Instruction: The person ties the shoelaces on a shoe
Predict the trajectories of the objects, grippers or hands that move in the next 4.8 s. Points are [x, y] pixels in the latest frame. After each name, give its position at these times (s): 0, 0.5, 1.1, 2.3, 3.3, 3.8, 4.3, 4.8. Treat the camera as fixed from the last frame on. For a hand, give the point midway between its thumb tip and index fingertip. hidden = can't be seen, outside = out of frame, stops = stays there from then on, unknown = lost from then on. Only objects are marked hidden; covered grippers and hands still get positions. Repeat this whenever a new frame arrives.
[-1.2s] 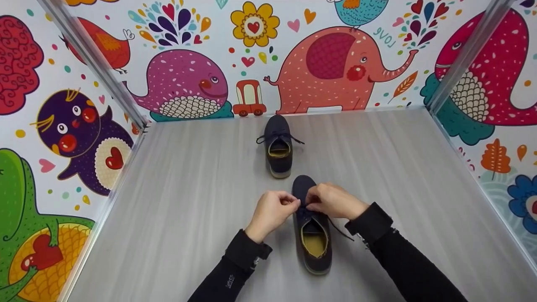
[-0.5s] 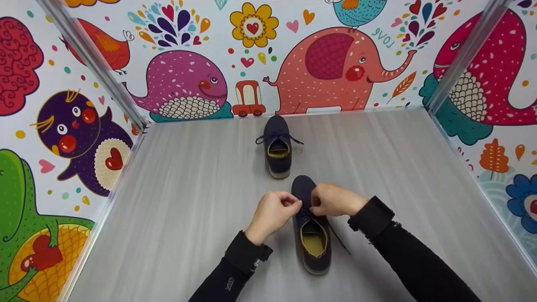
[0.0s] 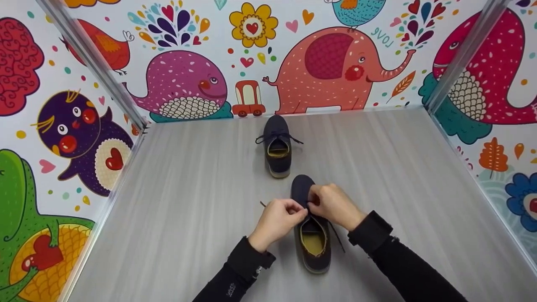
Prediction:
left hand: [306, 216] [294, 200] [303, 210] [291, 211] [283, 211] [277, 217] stops
right hand: [311, 207] [309, 208] [309, 209] [317, 212] [328, 213] [335, 212] stops

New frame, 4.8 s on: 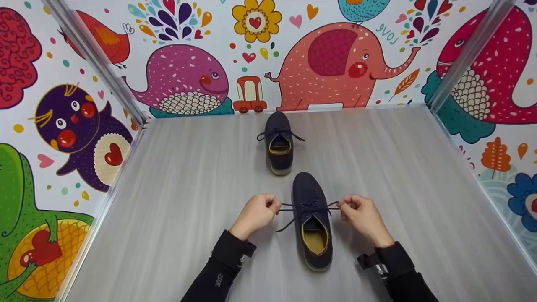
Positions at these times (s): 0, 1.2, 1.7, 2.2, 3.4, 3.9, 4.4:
left hand: [278, 212] [280, 213] [276, 219] [276, 218] [273, 218] [281, 227] [304, 238]
right hand: [338, 209] [337, 216] [342, 214] [345, 219] [353, 220] [347, 215] [332, 245]

